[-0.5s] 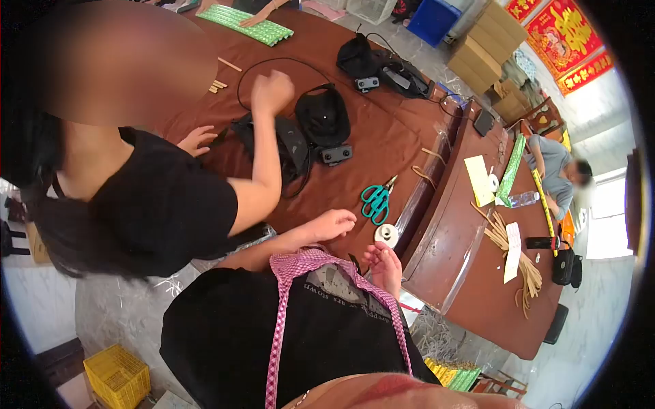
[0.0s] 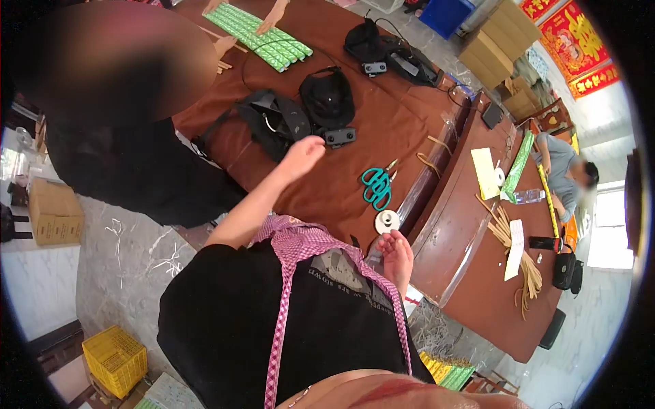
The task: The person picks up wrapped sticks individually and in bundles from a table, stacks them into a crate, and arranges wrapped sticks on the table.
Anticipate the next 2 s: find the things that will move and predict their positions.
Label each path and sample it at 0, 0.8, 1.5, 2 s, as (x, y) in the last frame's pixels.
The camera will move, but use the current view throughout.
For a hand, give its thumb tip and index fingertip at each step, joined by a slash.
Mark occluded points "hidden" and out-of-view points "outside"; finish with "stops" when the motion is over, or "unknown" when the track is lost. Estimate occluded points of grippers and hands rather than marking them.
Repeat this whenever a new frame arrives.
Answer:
black cap with attached camera: (329, 100) (325, 96) (361, 126) (343, 94)
left hand: (322, 150)/(323, 143) (246, 66)/(235, 61) (250, 66)/(255, 64) (260, 27)/(260, 21)
right hand: (401, 241)/(394, 232) (351, 107)/(359, 102) (385, 124)/(388, 115) (244, 52)/(242, 59)

